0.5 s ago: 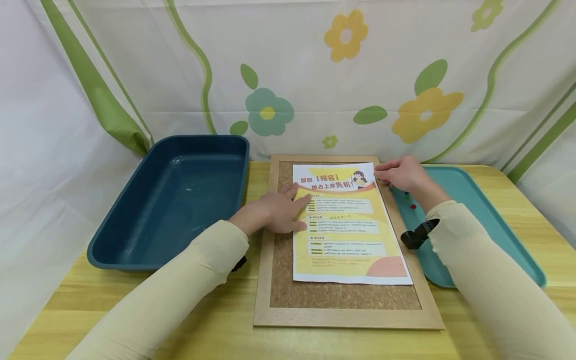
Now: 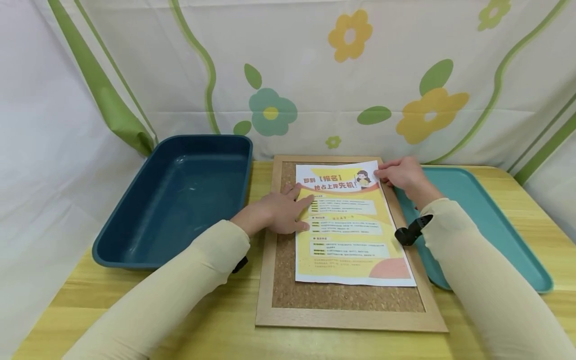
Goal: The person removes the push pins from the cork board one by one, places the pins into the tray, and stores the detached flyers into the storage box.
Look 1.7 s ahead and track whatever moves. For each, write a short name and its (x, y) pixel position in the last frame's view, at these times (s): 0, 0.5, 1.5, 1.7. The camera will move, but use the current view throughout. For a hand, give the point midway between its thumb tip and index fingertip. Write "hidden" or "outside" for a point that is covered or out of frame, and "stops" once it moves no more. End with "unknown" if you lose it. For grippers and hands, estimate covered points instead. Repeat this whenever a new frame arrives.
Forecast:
yellow printed flyer: (346, 222) (347, 221) (340, 208) (338, 204)
left hand: (313, 211) (306, 208) (290, 203) (287, 202)

